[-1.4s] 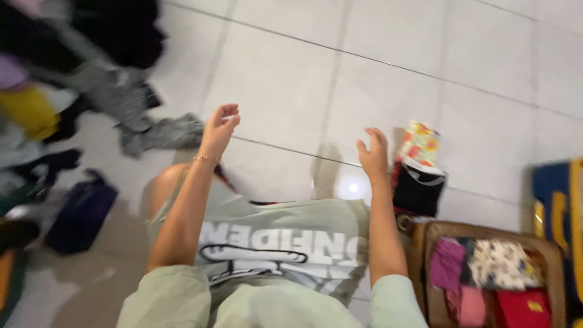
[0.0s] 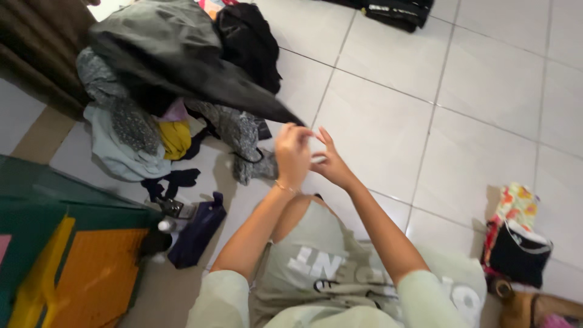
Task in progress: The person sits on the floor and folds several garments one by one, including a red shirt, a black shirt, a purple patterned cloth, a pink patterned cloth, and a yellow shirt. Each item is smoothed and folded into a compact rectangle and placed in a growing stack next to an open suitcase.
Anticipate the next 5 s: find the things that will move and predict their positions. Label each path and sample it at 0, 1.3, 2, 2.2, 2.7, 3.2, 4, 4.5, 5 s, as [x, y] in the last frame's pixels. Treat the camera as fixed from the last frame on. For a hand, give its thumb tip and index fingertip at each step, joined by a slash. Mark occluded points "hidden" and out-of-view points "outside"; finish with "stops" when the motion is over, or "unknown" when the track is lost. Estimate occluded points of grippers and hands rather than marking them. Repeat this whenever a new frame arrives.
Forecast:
purple patterned shirt: [174, 111] [174, 111] [174, 111] [174, 111] [294, 135] [391, 178] [424, 242] [419, 243] [413, 213]
large black garment: [187, 73] [329, 145] [64, 97] [88, 92] [88, 92] [88, 92] hidden hidden hidden
left hand: [305, 136]/[308, 134] [339, 171]/[320, 121] [96, 81]/[59, 51] [208, 128]/[197, 109] [279, 129]/[283, 123] [361, 139]/[367, 140] [395, 199]/[394, 189] [394, 200]/[394, 198] [373, 154]/[373, 156]
right hand: [309, 163]/[322, 130] [342, 147]/[345, 124] [305, 139]/[303, 136] [306, 149]/[304, 146] [315, 173]/[327, 140] [401, 178]/[402, 169] [405, 207]/[404, 185] [401, 201]/[394, 199] [422, 209]/[423, 209]

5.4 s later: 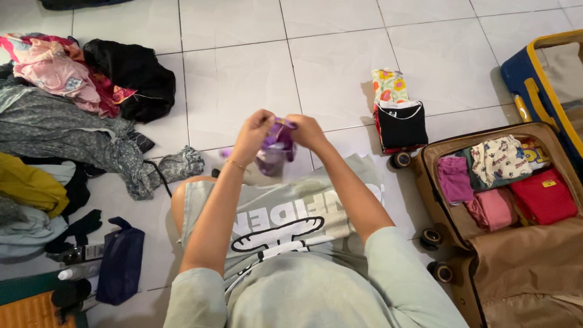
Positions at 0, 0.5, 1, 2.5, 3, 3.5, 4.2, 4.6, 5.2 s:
purple patterned shirt: [275, 145] [275, 140] [275, 145] [269, 158] [268, 153] [275, 149] [279, 149] [271, 142] [275, 146]
left hand: [273, 119]/[276, 122] [253, 124]/[258, 120] [254, 137]/[259, 126] [263, 146]/[259, 136] [257, 136]/[257, 133] [261, 141]/[265, 136] [269, 134]/[280, 133] [244, 123]/[248, 123] [277, 129]/[277, 131]
right hand: [292, 130]/[288, 125] [290, 144]/[291, 137] [282, 156]/[281, 141] [284, 137]/[276, 130] [279, 143]/[279, 138] [284, 137]/[275, 131] [291, 135]/[295, 135] [321, 109]/[319, 108] [280, 136]/[283, 137]

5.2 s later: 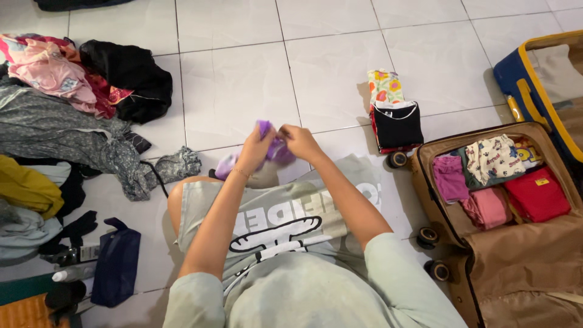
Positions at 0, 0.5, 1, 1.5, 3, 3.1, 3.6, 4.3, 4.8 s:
purple patterned shirt: [271, 148] [273, 147] [302, 131] [274, 158] [271, 159] [271, 160] [265, 143] [266, 138] [284, 132]
left hand: [274, 131]/[273, 133] [280, 171]/[280, 139] [236, 155]/[240, 152] [261, 143]/[262, 129] [267, 148]/[269, 142] [266, 144]/[270, 142] [256, 129]/[266, 128] [222, 126]/[226, 127] [247, 137]/[231, 108]
right hand: [277, 138]/[280, 138] [275, 162]/[271, 158] [319, 117]/[314, 113] [306, 131]/[299, 132] [273, 161]/[273, 142] [279, 159]/[277, 143] [283, 133]/[281, 127] [320, 107]/[319, 109] [312, 108]/[312, 107]

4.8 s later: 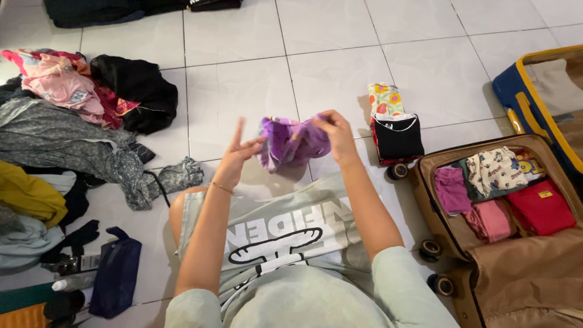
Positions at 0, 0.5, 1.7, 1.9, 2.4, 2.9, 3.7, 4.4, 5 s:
purple patterned shirt: [291, 142] [290, 153] [289, 150] [298, 138] [280, 116] [280, 156] [255, 124] [275, 109] [276, 111]
left hand: [256, 148]/[241, 121] [266, 154]/[248, 150] [275, 156]/[278, 151] [262, 151]/[264, 150] [210, 109]/[210, 101] [219, 135]/[230, 133] [193, 110]/[198, 102] [237, 131]/[236, 129] [234, 123]/[237, 121]
right hand: [317, 119]/[317, 119] [308, 121]/[307, 122] [298, 123]/[294, 117] [331, 99]/[330, 96] [329, 96]/[324, 95] [317, 124]/[322, 129] [303, 90]/[299, 85] [309, 139]/[315, 145] [306, 138]/[308, 138]

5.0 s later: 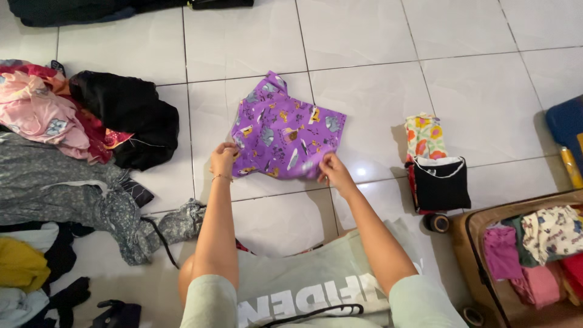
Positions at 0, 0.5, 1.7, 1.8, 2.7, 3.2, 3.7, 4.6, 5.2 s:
purple patterned shirt: [285, 132] [277, 128] [303, 213] [305, 220] [291, 144] [290, 151] [289, 155] [294, 159] [297, 165]
left hand: [234, 146]/[238, 143] [216, 131]/[214, 120] [180, 189]/[165, 155] [197, 170]/[184, 144] [242, 185]/[237, 183] [242, 189]/[233, 180] [251, 205]/[254, 203] [253, 189]/[257, 178] [262, 186]/[265, 166]
right hand: [321, 165]/[323, 164] [327, 136]/[321, 126] [424, 153]/[411, 144] [404, 151]/[393, 137] [347, 168]/[347, 173] [347, 175]/[351, 165] [340, 184]/[339, 182] [344, 179]/[341, 169] [335, 172]/[328, 159]

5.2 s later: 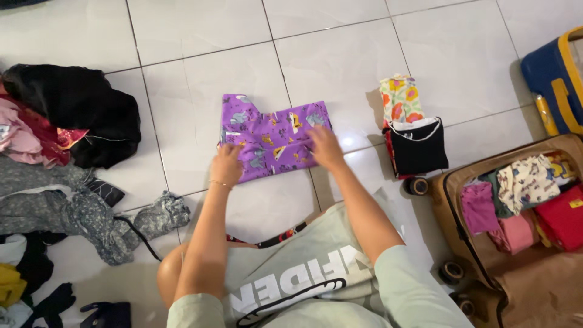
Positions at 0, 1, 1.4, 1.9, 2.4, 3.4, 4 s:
purple patterned shirt: [276, 140] [280, 142] [277, 146] [270, 147] [275, 150] [269, 155] [256, 155]
left hand: [242, 166]/[243, 145] [252, 130]/[238, 114] [232, 114]/[226, 110] [229, 164]/[231, 155] [242, 160]/[244, 147] [309, 158]/[302, 134] [274, 143]/[267, 132]
right hand: [315, 144]/[307, 131] [322, 116]/[312, 100] [324, 116]/[321, 111] [324, 144]/[320, 136] [319, 139]/[317, 129] [317, 142]/[332, 140] [285, 151]/[286, 142]

